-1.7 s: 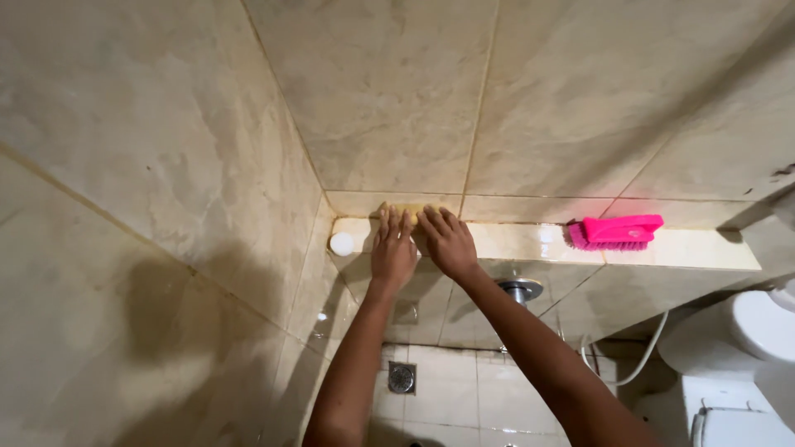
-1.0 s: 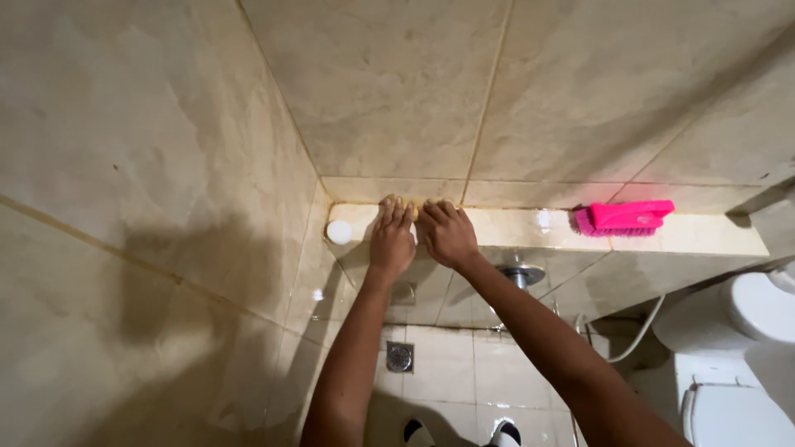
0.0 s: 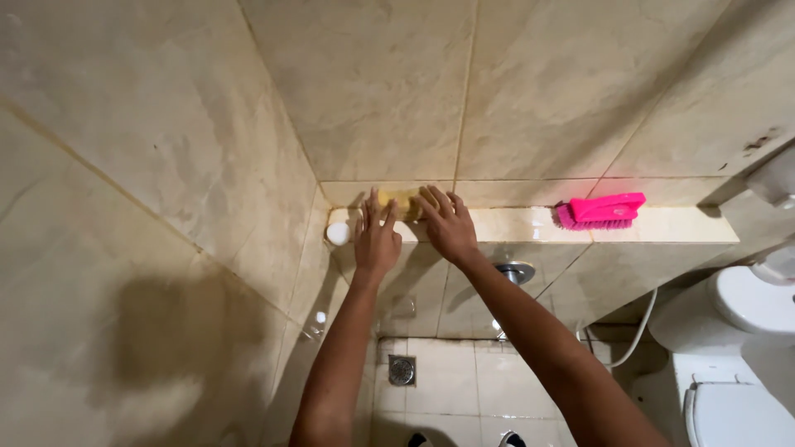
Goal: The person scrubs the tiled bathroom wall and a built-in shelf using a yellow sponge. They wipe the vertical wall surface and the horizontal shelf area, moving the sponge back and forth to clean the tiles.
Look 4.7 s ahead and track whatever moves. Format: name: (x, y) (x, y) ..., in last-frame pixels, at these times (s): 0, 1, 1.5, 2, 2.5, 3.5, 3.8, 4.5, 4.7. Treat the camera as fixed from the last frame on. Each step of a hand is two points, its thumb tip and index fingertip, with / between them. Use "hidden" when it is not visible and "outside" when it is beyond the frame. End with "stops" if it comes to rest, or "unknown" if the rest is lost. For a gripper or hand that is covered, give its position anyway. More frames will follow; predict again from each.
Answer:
yellow sponge: (400, 202) (474, 219) (509, 219) (540, 213) (487, 213) (433, 219) (485, 222) (555, 218) (560, 221)
left hand: (392, 233)/(394, 199) (464, 242)/(462, 211) (508, 238)/(500, 204) (539, 235)/(545, 212) (486, 234)/(487, 210) (433, 236)/(435, 217) (485, 238)/(486, 219) (551, 235)/(557, 214) (558, 244)/(561, 222)
right hand: (432, 218)/(415, 195) (502, 235)/(496, 204) (522, 236)/(525, 204) (561, 242)/(559, 218) (500, 234)/(503, 206) (453, 237)/(450, 214) (506, 243)/(505, 218) (579, 240)/(579, 216) (590, 242)/(583, 222)

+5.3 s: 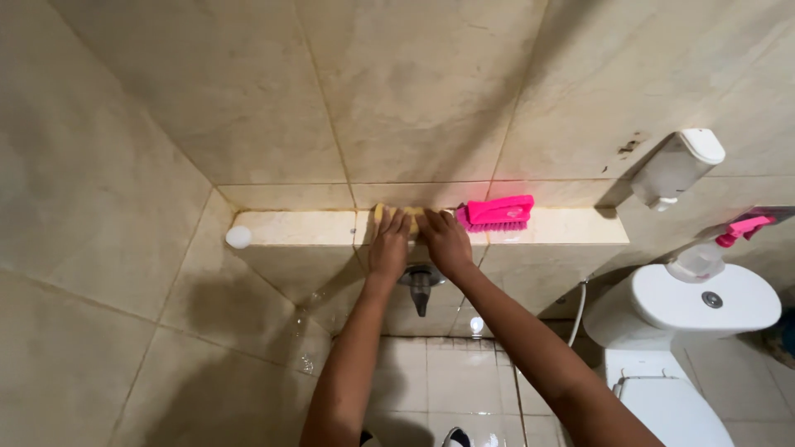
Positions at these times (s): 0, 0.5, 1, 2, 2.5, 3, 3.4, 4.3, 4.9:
yellow sponge: (405, 219) (409, 218) (425, 213) (479, 212) (482, 213) (427, 217) (379, 218) (283, 219) (283, 215)
pink scrub brush: (496, 214) (496, 214) (498, 207) (553, 208) (563, 209) stops
left hand: (403, 234)/(408, 215) (407, 234)/(413, 214) (420, 233)/(429, 212) (486, 231)/(488, 209) (490, 237)/(490, 210) (431, 243)/(430, 212) (382, 243)/(378, 214) (273, 240)/(275, 215) (264, 267)/(238, 245)
right hand: (425, 234)/(419, 216) (433, 236)/(424, 215) (454, 232)/(440, 209) (510, 232)/(500, 209) (510, 236)/(502, 211) (447, 245)/(440, 212) (397, 238)/(386, 217) (293, 233)/(280, 215) (273, 252)/(254, 229)

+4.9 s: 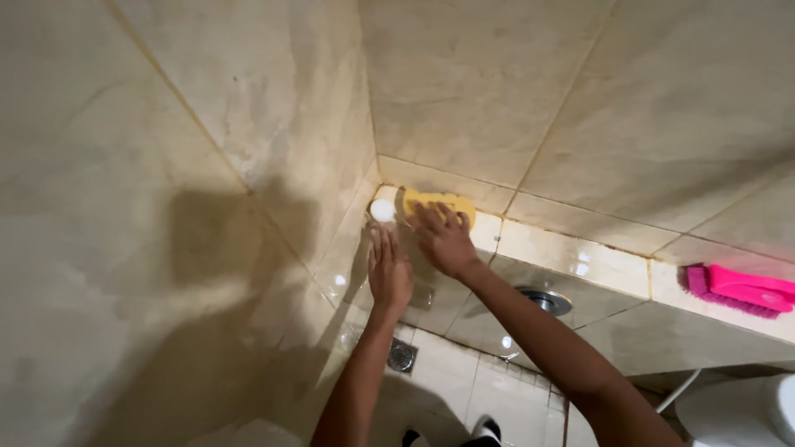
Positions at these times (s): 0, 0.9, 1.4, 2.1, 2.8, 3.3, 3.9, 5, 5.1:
yellow sponge: (439, 207) (434, 218) (434, 218) (432, 211) (435, 226) (435, 239) (457, 242) (554, 278) (539, 275)
small round white container: (383, 210) (380, 199) (377, 195) (430, 232) stops
left hand: (406, 256)/(390, 226) (389, 239)/(377, 210) (387, 231)/(377, 206) (433, 238)/(430, 206) (441, 254)/(444, 228) (438, 265)/(443, 238) (462, 272)/(472, 248) (568, 312)/(575, 283) (549, 309)/(558, 279)
right hand: (422, 245)/(412, 215) (392, 236)/(382, 209) (390, 232)/(380, 204) (445, 237)/(440, 206) (461, 253)/(454, 227) (464, 263)/(453, 240) (491, 274)/(486, 253) (597, 316)/(594, 289) (582, 311)/(578, 283)

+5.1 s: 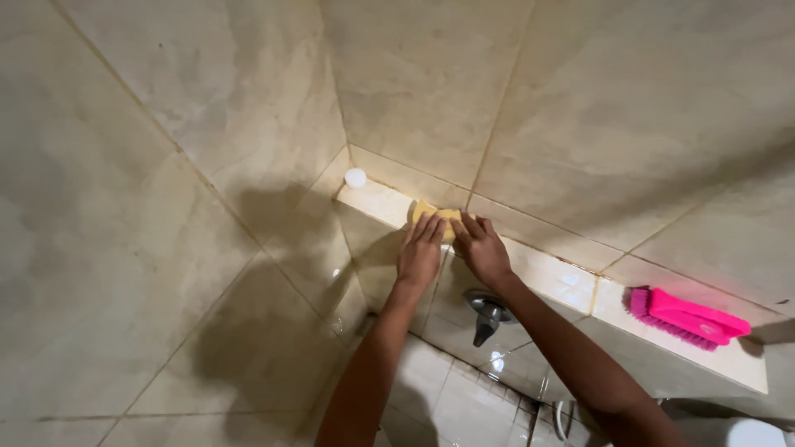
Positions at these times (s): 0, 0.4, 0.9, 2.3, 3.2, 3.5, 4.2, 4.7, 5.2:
yellow sponge: (437, 222) (385, 205) (356, 196) (478, 242) (510, 271) (481, 256) (405, 197) (397, 196) (431, 208)
left hand: (436, 244)/(442, 219) (379, 224)/(386, 203) (354, 213)/(356, 192) (475, 266)/(486, 242) (520, 297)/(527, 265) (483, 281)/(490, 250) (404, 216)/(407, 187) (398, 213)/(399, 184) (429, 226)/(433, 200)
right hand: (457, 243)/(452, 218) (400, 225)/(393, 200) (370, 212)/(361, 186) (502, 270)/(499, 248) (529, 304)/(534, 268) (497, 285)/(498, 252) (417, 215)/(412, 187) (408, 210)/(402, 185) (443, 225)/(437, 203)

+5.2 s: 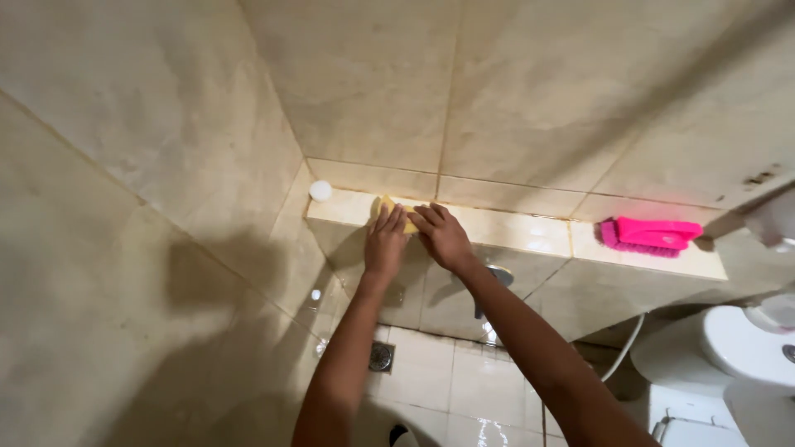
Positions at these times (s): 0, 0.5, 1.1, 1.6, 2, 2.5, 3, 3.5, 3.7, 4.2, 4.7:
yellow sponge: (402, 216) (490, 227) (532, 235) (557, 92) outside (502, 94) (490, 107) outside (428, 53) (410, 108) outside
left hand: (405, 237)/(404, 208) (488, 246)/(495, 221) (528, 255)/(531, 221) (527, 126)/(564, 60) (517, 31)/outside (469, 126)/(492, 89) (474, 135)/(479, 90) (430, 37)/outside (413, 92)/(411, 38) (407, 146)/(395, 100) (408, 39)/outside
right hand: (422, 235)/(410, 213) (510, 251)/(506, 227) (547, 258)/(545, 231) (578, 122)/(585, 81) (591, 28)/outside (518, 125)/(514, 94) (510, 129)/(503, 98) (474, 34)/outside (453, 87)/(448, 47) (435, 137)/(423, 105) (435, 23)/outside

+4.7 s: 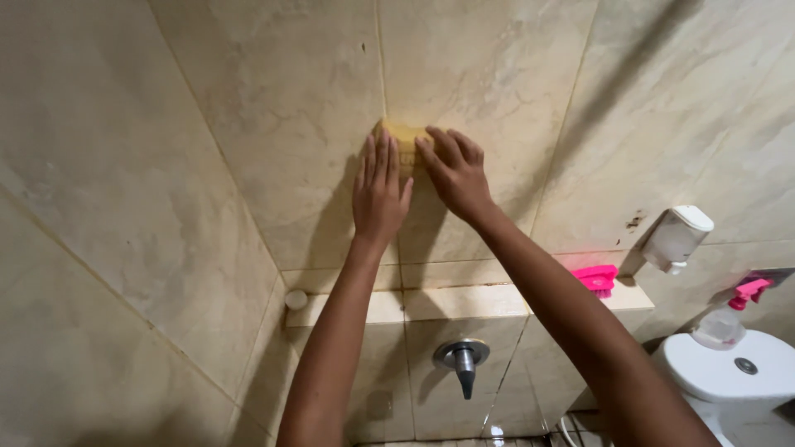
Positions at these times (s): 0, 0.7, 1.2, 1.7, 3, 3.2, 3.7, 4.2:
yellow sponge: (406, 144) (396, 229) (395, 161) (388, 225) (230, 156) (232, 177) (297, 258) (355, 287)
left hand: (412, 178)/(391, 136) (404, 263)/(385, 228) (401, 198)/(383, 157) (400, 258)/(378, 223) (241, 191)/(209, 154) (248, 207)/(218, 175) (299, 285)/(286, 256) (358, 315)/(345, 289)
right hand: (431, 166)/(419, 140) (423, 240)/(406, 220) (419, 182)/(409, 159) (413, 243)/(398, 224) (265, 182)/(238, 157) (270, 198)/(242, 176) (328, 270)/(303, 255) (378, 301)/(359, 283)

